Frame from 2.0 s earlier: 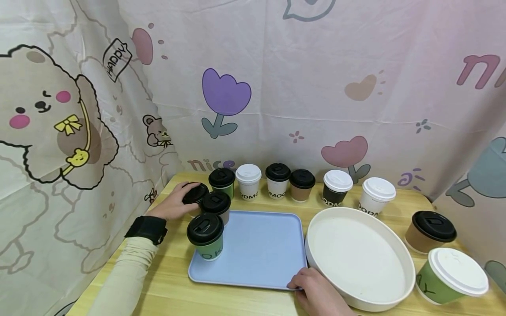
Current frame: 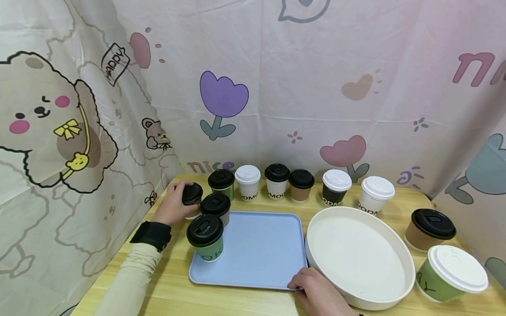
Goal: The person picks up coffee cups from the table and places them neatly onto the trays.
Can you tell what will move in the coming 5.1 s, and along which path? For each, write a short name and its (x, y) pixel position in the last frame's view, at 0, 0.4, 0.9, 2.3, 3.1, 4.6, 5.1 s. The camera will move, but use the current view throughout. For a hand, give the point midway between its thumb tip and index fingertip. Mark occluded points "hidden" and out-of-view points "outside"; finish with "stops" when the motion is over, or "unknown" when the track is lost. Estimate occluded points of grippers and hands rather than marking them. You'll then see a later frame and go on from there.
brown paper cup with black lid: (193, 199) (189, 190) (197, 180) (222, 187) (226, 189) (243, 190) (250, 195)
left hand: (187, 195) (184, 187) (192, 177) (219, 182) (223, 183) (244, 184) (250, 188)

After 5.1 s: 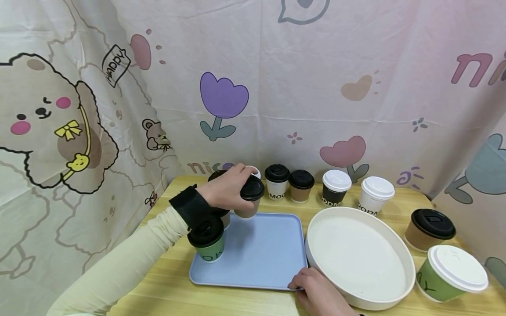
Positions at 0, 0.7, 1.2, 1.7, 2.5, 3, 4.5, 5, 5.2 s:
brown paper cup with black lid: (250, 196) (252, 206) (253, 209) (250, 210) (247, 211) (248, 212) (250, 215) stops
left hand: (250, 189) (250, 201) (249, 204) (247, 206) (244, 208) (244, 208) (246, 211) stops

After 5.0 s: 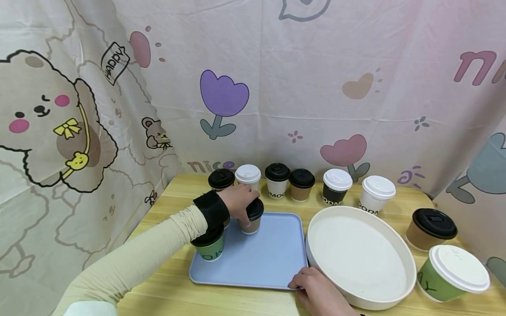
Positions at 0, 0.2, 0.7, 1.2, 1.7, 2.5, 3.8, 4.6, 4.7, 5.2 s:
left hand: (248, 212) (248, 212) (254, 210) (254, 192) (237, 175) (225, 173) (223, 177) stops

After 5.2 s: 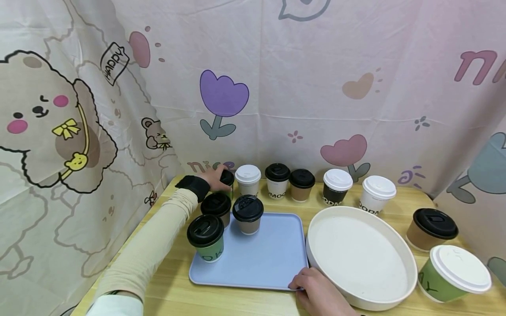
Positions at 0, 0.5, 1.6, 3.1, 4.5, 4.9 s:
green paper cup with black lid: (225, 183) (224, 182) (215, 174) (251, 185) (253, 230) (253, 235)
left hand: (223, 178) (222, 178) (208, 166) (245, 188) (250, 230) (249, 235)

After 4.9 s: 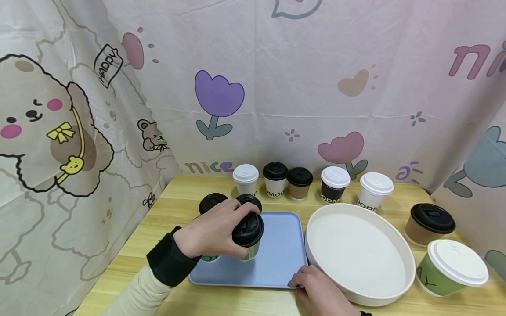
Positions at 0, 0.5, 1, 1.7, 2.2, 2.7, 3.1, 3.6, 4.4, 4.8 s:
green paper cup with black lid: (248, 235) (245, 239) (244, 243) (242, 246) stops
left hand: (247, 235) (244, 239) (243, 243) (241, 245) (240, 245) (240, 245) (241, 245) (242, 245) (238, 243) (243, 243)

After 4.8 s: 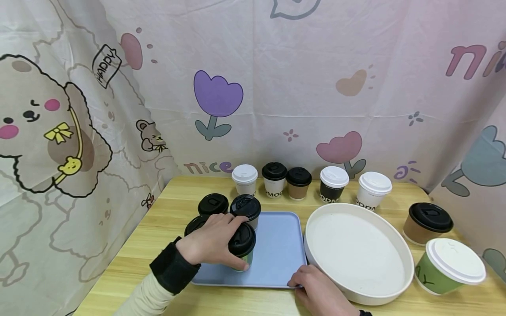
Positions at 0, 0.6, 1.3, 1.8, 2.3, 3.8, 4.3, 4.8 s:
left hand: (242, 243) (246, 208) (249, 176) (252, 168) (252, 176) (249, 182) stops

